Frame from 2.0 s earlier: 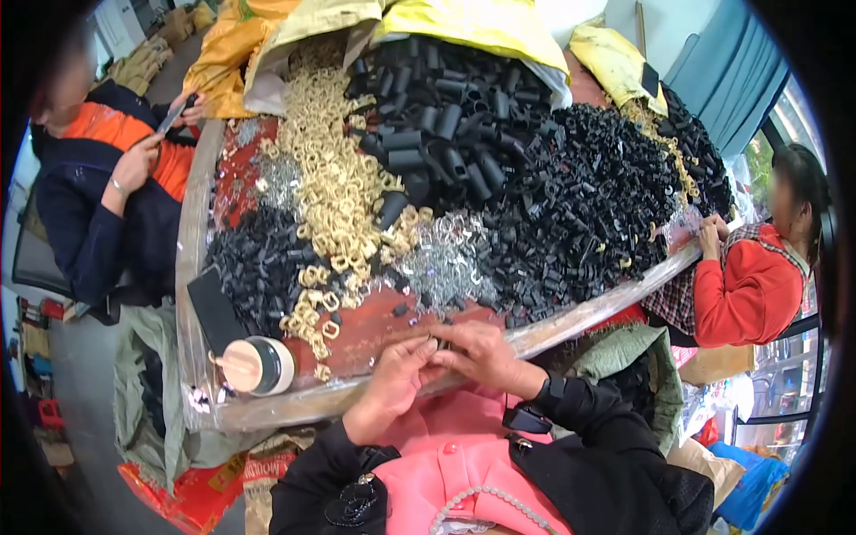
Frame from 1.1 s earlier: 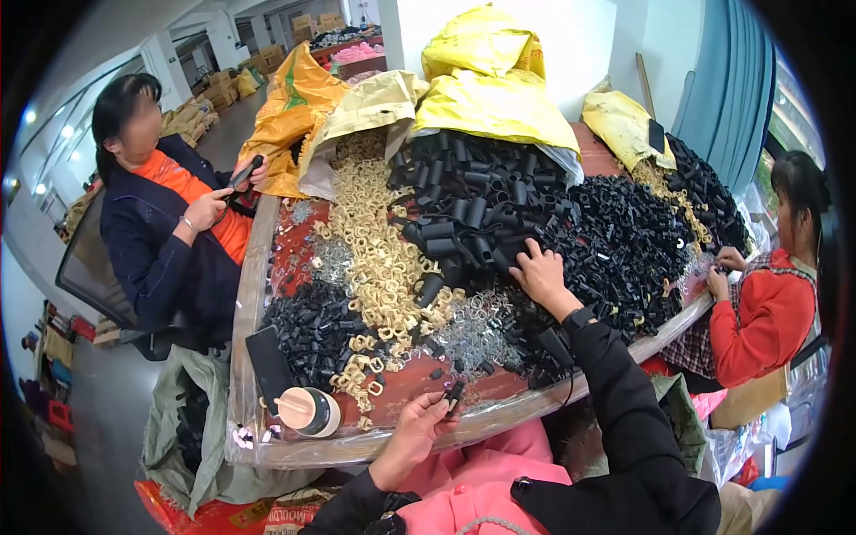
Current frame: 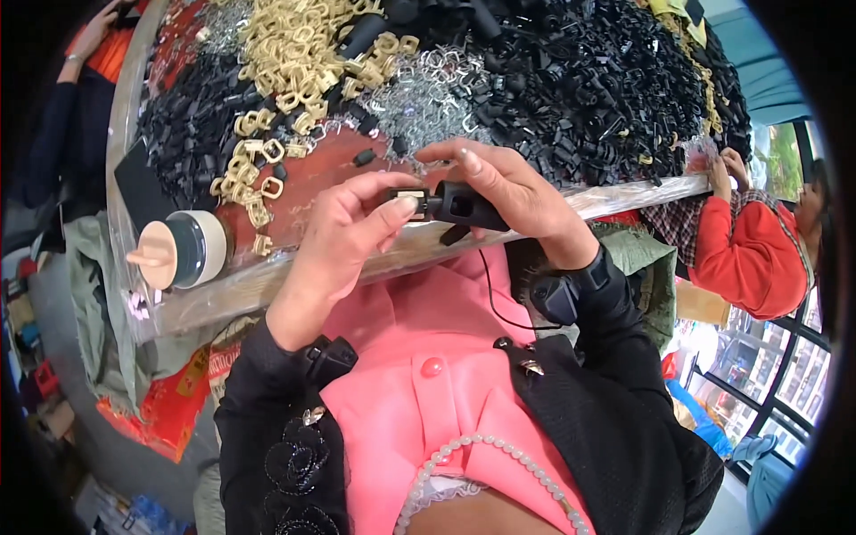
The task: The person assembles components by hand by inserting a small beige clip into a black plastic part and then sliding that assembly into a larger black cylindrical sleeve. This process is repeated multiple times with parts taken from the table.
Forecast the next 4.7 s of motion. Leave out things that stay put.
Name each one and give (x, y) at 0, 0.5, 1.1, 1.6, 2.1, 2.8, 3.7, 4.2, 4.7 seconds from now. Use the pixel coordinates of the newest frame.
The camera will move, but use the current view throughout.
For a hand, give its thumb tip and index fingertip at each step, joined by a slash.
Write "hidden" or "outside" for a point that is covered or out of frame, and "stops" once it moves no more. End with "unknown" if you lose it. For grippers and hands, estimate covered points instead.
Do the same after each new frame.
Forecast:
black plastic part with beige clip: (412, 203) (410, 207) (417, 189) (429, 176) hidden hidden hidden hidden hidden
black cylindrical sleeve: (471, 206) (448, 221) (453, 221) (461, 206) (457, 211) hidden hidden hidden hidden
small black plastic part: hidden hidden hidden hidden hidden hidden (451, 161) (369, 174) (388, 182)
left hand: (408, 204)/(415, 187) (420, 214)/(424, 190) (424, 204)/(424, 180) (442, 203)/(439, 176) (439, 209)/(436, 175) (467, 191)/(474, 175) (444, 186)/(450, 168) (395, 184)/(387, 180) (425, 189)/(403, 185)
right hand: (459, 156)/(425, 172) (432, 169)/(412, 171) (518, 207)/(417, 154) (523, 170)/(435, 138) (497, 174)/(444, 166) (601, 247)/(616, 227) (468, 174)/(476, 149) (443, 187)/(441, 174) (458, 162)/(461, 160)

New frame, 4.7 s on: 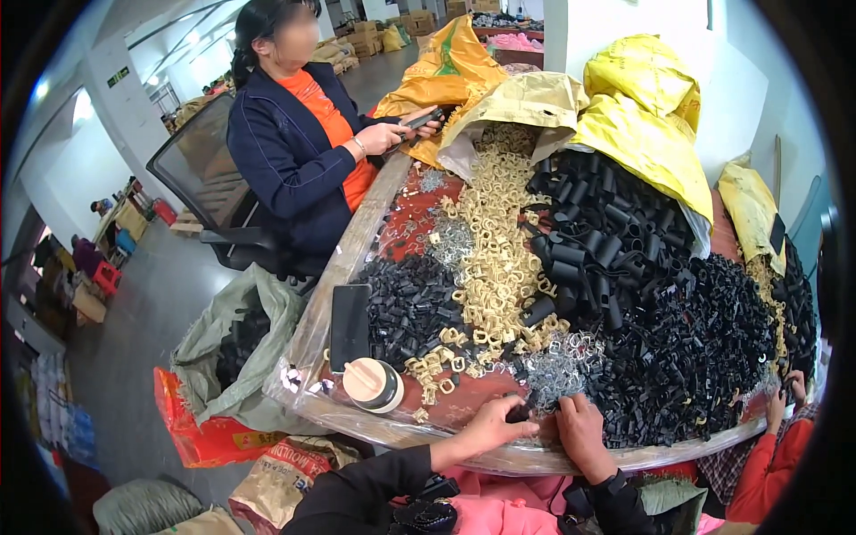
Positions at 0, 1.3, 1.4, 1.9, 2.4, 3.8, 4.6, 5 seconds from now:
small black plastic part: (518, 413) (548, 403) (539, 388) (531, 395) (534, 398) (520, 399) (517, 409) (511, 399)
left hand: (538, 425)/(525, 418) (547, 410)/(547, 401) (554, 402)/(548, 396) (550, 399)/(548, 397) (546, 402)/(540, 395) (535, 406)/(533, 403) (533, 414)/(533, 406) (525, 405)/(522, 403)
right hand: (564, 413)/(566, 412) (565, 406)/(568, 397) (558, 412)/(562, 402) (553, 413)/(557, 410) (554, 419)/(556, 420) (555, 427)/(557, 425) (542, 421)/(541, 433) (546, 422)/(547, 423)

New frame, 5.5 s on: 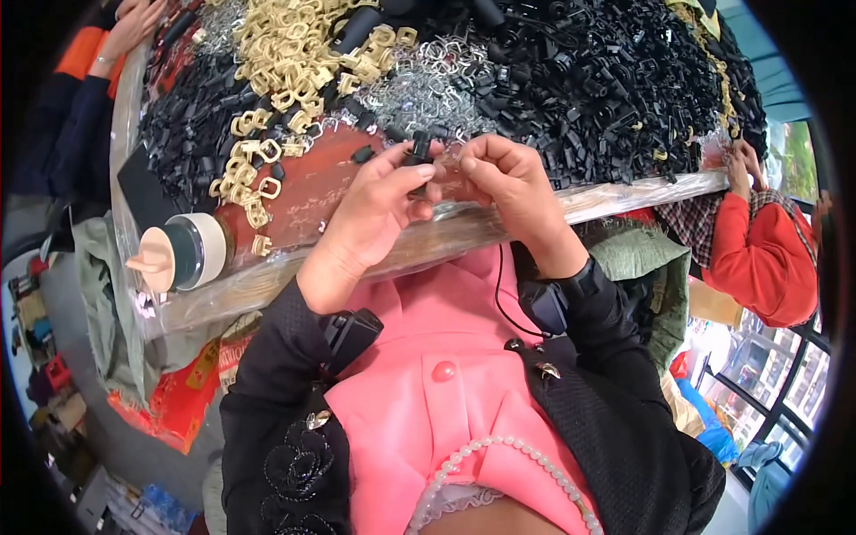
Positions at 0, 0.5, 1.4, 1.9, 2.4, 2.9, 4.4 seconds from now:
small black plastic part: (420, 151) (428, 174) (442, 194) (434, 182) (419, 192) stops
left hand: (422, 169)/(434, 153) (405, 172)/(432, 168) (435, 208)/(448, 195) (420, 197)/(437, 191) (406, 201)/(421, 194) (398, 200)/(412, 190) (393, 193)/(422, 190)
right hand: (466, 157)/(461, 169) (446, 189)/(447, 188) (449, 218)/(451, 210) (442, 209)/(440, 200) (466, 159)/(473, 155) (468, 155)/(475, 152) (458, 203)/(452, 193)

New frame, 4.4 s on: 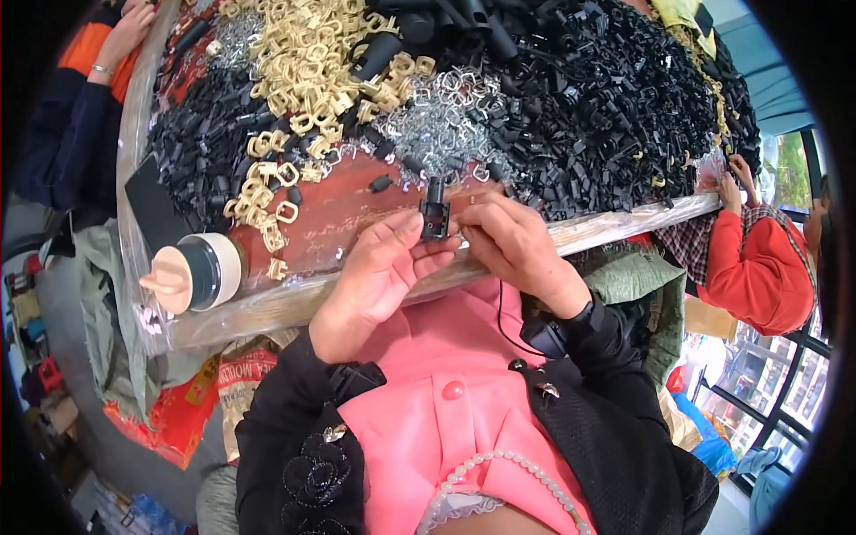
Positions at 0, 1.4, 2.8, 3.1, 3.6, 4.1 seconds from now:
small black plastic part: (435, 211) (452, 218) (372, 198) (361, 198) (362, 207) (351, 197)
left hand: (412, 217)/(439, 214) (443, 237)/(454, 223) (363, 213)/(366, 196) (349, 209)/(361, 200) (350, 221)/(360, 208) (339, 216)/(351, 192)
right hand: (473, 227)/(469, 219) (464, 242)/(472, 225) (407, 120)/(410, 105) (382, 101)/(384, 87) (407, 135)/(409, 123) (408, 180)/(413, 161)

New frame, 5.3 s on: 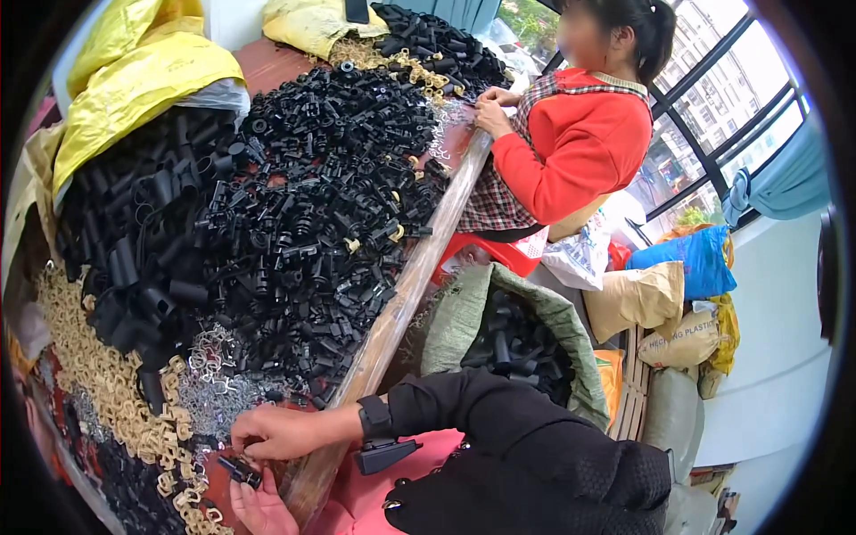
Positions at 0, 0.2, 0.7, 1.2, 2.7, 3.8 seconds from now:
small black plastic part: (239, 471) (240, 473) (245, 481) (247, 487) (279, 490) (248, 486)
small beige clip: (253, 461) (250, 463) (254, 472) (255, 476) (283, 498) (259, 492)
left hand: (242, 487)/(233, 458) (242, 488)/(235, 464) (248, 497)/(239, 478) (256, 505)/(246, 484) (284, 506)/(284, 487) (259, 500)/(251, 483)
right hand: (252, 457)/(244, 452) (252, 457)/(248, 451) (253, 464)/(250, 459) (259, 470)/(258, 460) (287, 494)/(292, 491) (254, 441)/(240, 427)

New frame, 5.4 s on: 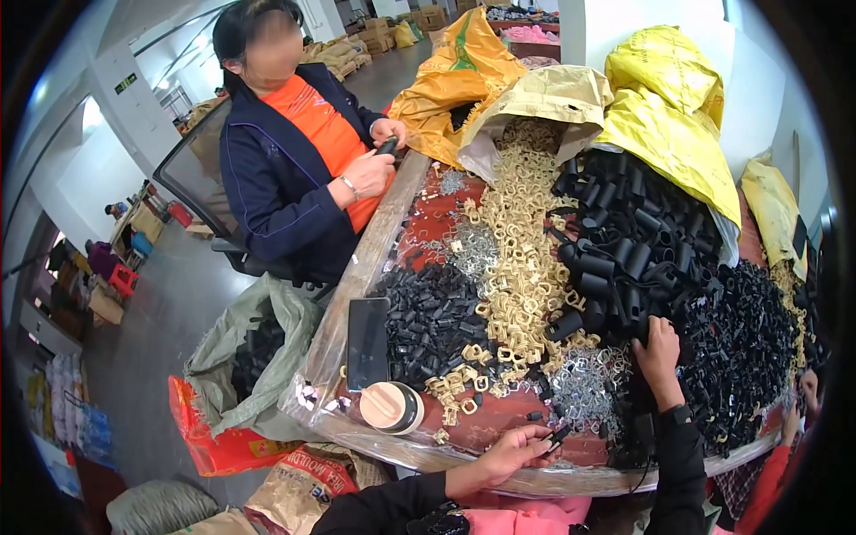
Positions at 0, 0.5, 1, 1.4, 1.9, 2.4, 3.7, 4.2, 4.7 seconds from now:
small black plastic part: (558, 436) (548, 438) (556, 440) (550, 446) (549, 458) (546, 442) (568, 454) hidden hidden
black cylindrical sleeve: (643, 329) (658, 375) (587, 442) (579, 451) (571, 466) (567, 458) (579, 475) (578, 488) (577, 501)
left hand: (547, 443)/(556, 438) (538, 447)/(548, 435) (549, 442)/(558, 432) (552, 449)/(555, 437) (553, 458)/(559, 445) (553, 458)/(544, 405) (568, 465)/(575, 440) (567, 476)/(578, 453) (576, 483)/(589, 460)
right hand: (643, 340)/(650, 326) (675, 372)/(661, 360) (611, 433)/(590, 432) (599, 447)/(593, 436) (597, 462)/(585, 454) (587, 463)/(580, 435) (610, 468)/(572, 436) (585, 474)/(575, 464) (587, 488)/(582, 473)

